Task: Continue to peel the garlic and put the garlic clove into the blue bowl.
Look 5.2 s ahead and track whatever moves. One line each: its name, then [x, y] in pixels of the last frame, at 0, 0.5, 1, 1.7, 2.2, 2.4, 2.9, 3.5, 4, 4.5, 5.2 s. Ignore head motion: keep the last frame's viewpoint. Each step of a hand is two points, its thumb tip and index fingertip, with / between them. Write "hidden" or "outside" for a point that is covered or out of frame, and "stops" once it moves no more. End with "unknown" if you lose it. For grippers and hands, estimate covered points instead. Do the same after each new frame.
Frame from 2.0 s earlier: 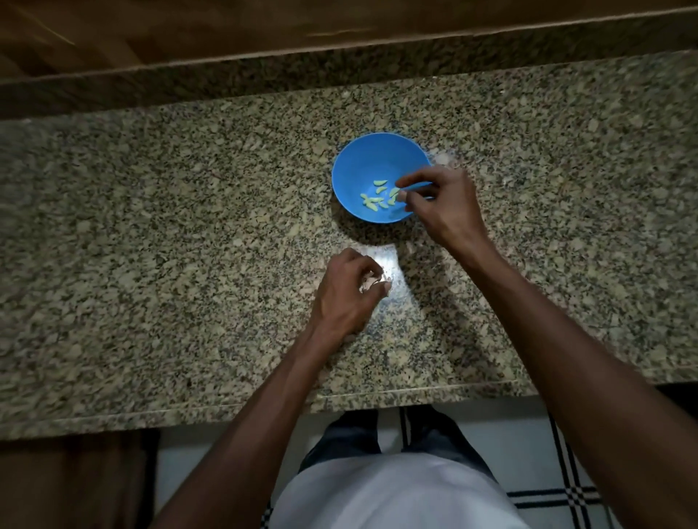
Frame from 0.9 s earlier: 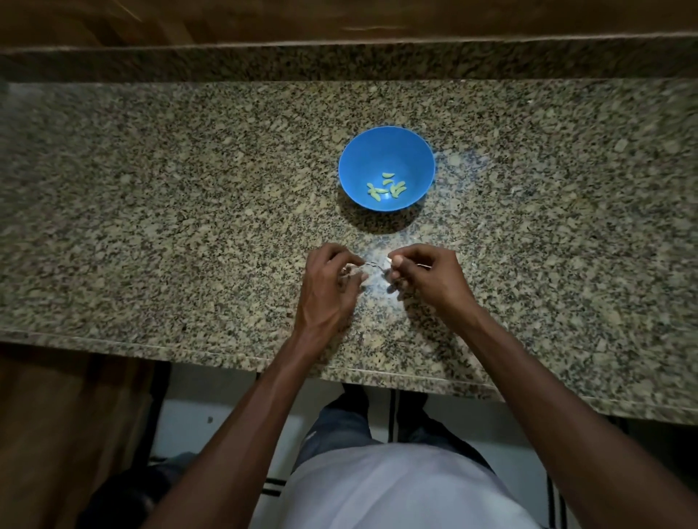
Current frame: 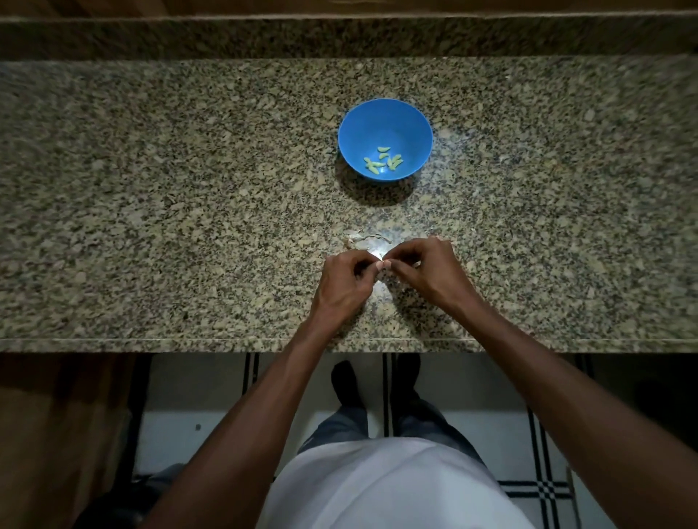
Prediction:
small garlic clove: [383, 262] hidden hidden [384, 255] [380, 255] [378, 257] [378, 246] [386, 247] [394, 248] [393, 250] [387, 247]
left hand: [383, 261]/[379, 262] [355, 267]/[358, 258] [359, 266]/[360, 260] [371, 257]/[370, 248] [376, 254]/[375, 246] [372, 256]/[372, 248] [375, 247]/[371, 242] [384, 249]/[380, 250] [376, 278]/[377, 274] [390, 252]/[385, 249] [383, 248]/[379, 247]
right hand: [387, 262]/[387, 260] [393, 250]/[398, 262] [389, 254]/[394, 261] [394, 254]/[388, 251] [383, 255]/[385, 253] [382, 256]/[384, 255] [381, 251]/[379, 247] [390, 252]/[388, 247] [401, 254]/[396, 252] [395, 253]/[396, 253] [394, 246]/[390, 248]

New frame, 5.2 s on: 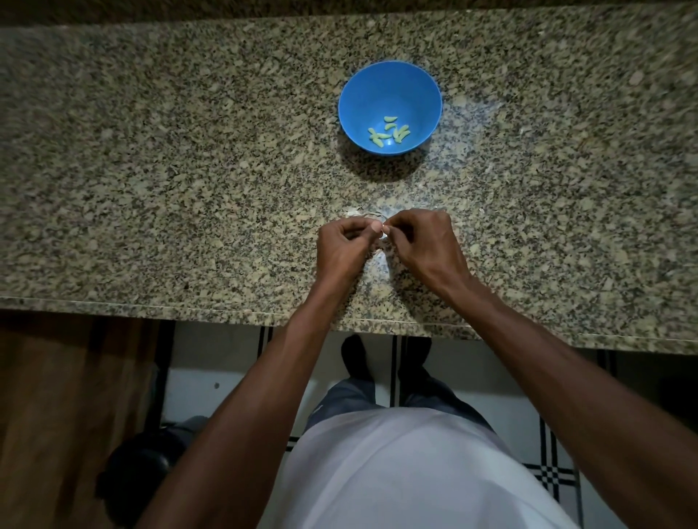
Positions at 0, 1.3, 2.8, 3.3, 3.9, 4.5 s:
small garlic clove: [383, 227] [385, 228] [389, 226] [388, 231] [388, 233] [399, 238]
right hand: [389, 226]/[386, 228] [390, 238]/[387, 240] [395, 227]/[391, 225] [394, 233]/[392, 231] [396, 238]/[390, 235] [409, 240]/[401, 232]

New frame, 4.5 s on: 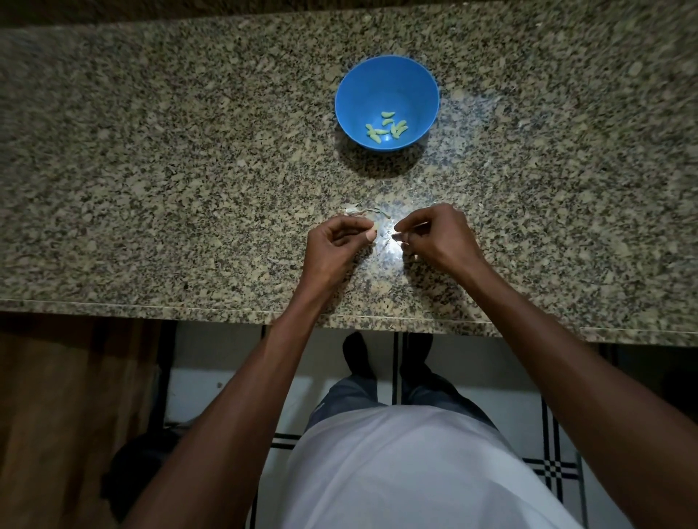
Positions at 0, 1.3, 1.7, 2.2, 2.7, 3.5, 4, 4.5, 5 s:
small garlic clove: [398, 235] [379, 227] [376, 236] [375, 237] [394, 234] [397, 232] [396, 227] [390, 223] [386, 218]
left hand: [372, 236]/[367, 229] [377, 226]/[374, 227] [372, 236]/[370, 239] [368, 236]/[372, 238] [350, 250]/[356, 237] [392, 236]/[392, 228] [391, 226]/[389, 227] [385, 222]/[383, 223] [380, 217]/[382, 214]
right hand: [408, 236]/[400, 228] [383, 226]/[385, 229] [380, 236]/[383, 238] [383, 232]/[382, 232] [398, 239]/[395, 229] [399, 238]/[400, 230] [398, 228]/[399, 228] [394, 226]/[392, 223] [391, 218]/[387, 217]

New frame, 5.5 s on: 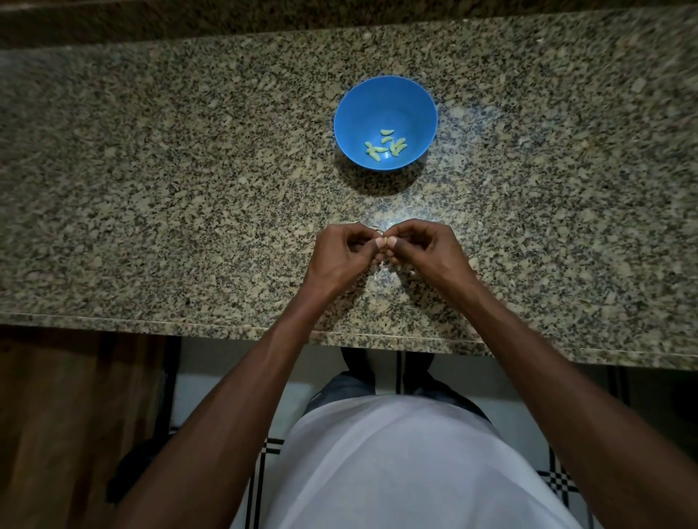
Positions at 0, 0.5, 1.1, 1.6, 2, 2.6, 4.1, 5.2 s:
dry garlic stalk with husk: [353, 227] [353, 227] [353, 227] [353, 227] [353, 227] [353, 227] [353, 227] [371, 222]
left hand: [382, 241]/[377, 237] [383, 240]/[381, 241] [387, 244]/[384, 246] [383, 240]/[382, 243] [379, 244]/[381, 241] [387, 242]/[381, 240] [361, 259]/[363, 252] [332, 257]/[337, 249]
right hand: [389, 241]/[387, 239] [393, 240]/[393, 234] [391, 243]/[392, 239] [389, 245]/[394, 235] [391, 242]/[398, 223] [393, 245]/[394, 241] [428, 231]/[426, 227] [415, 229]/[400, 232]

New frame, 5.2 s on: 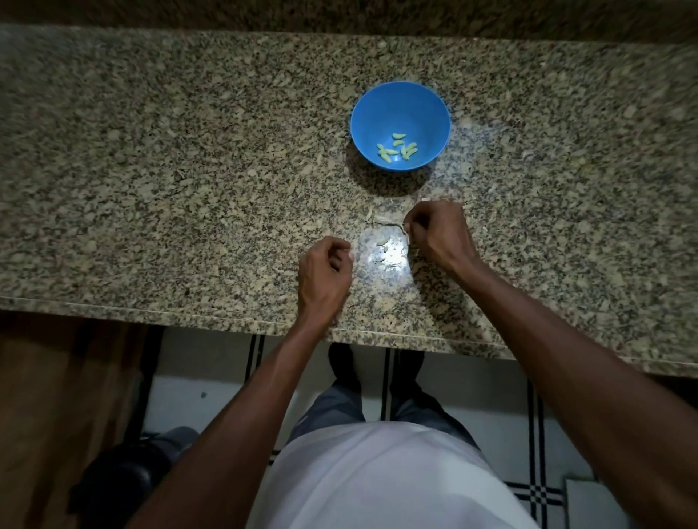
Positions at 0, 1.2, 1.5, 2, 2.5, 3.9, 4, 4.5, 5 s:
dry garlic stalk with husk: [382, 220] [368, 217] stops
papery garlic skin scraps: [384, 245] [384, 245] [384, 245] [388, 252] [397, 259] [387, 260] [405, 253] [401, 271] [404, 252]
left hand: [341, 252]/[347, 246] [348, 212]/[350, 207] [361, 246]/[359, 237] [358, 252]/[362, 242] [361, 247]/[367, 247] [344, 272]/[360, 239] [329, 272]/[345, 236] [348, 280]/[368, 244] [329, 280]/[345, 243]
right hand: [424, 229]/[409, 232] [432, 227]/[420, 231] [410, 248]/[403, 251] [398, 249]/[389, 247] [402, 258]/[397, 254] [399, 277]/[392, 257] [418, 268]/[408, 267] [414, 299]/[410, 292] [413, 257]/[407, 258]

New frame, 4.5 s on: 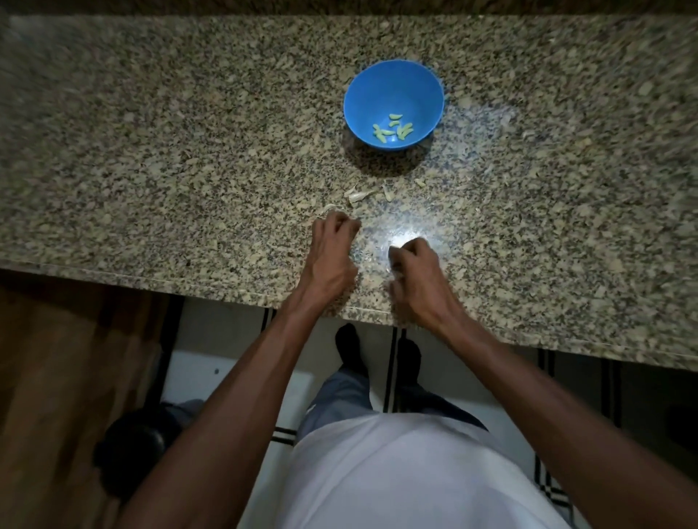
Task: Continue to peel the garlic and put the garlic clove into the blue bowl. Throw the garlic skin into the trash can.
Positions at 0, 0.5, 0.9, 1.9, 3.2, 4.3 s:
papery garlic skin scraps: [394, 252] [399, 233] [399, 240] [365, 257] outside [93, 505]
left hand: [337, 256]/[358, 222] [318, 256]/[336, 221] [320, 263]/[325, 228] [353, 257]/[356, 260] outside [107, 526]/outside
right hand: [400, 276]/[395, 269] [401, 236]/[396, 237] [391, 252]/[390, 241] [375, 260]/[372, 266] outside [91, 506]/[93, 508]

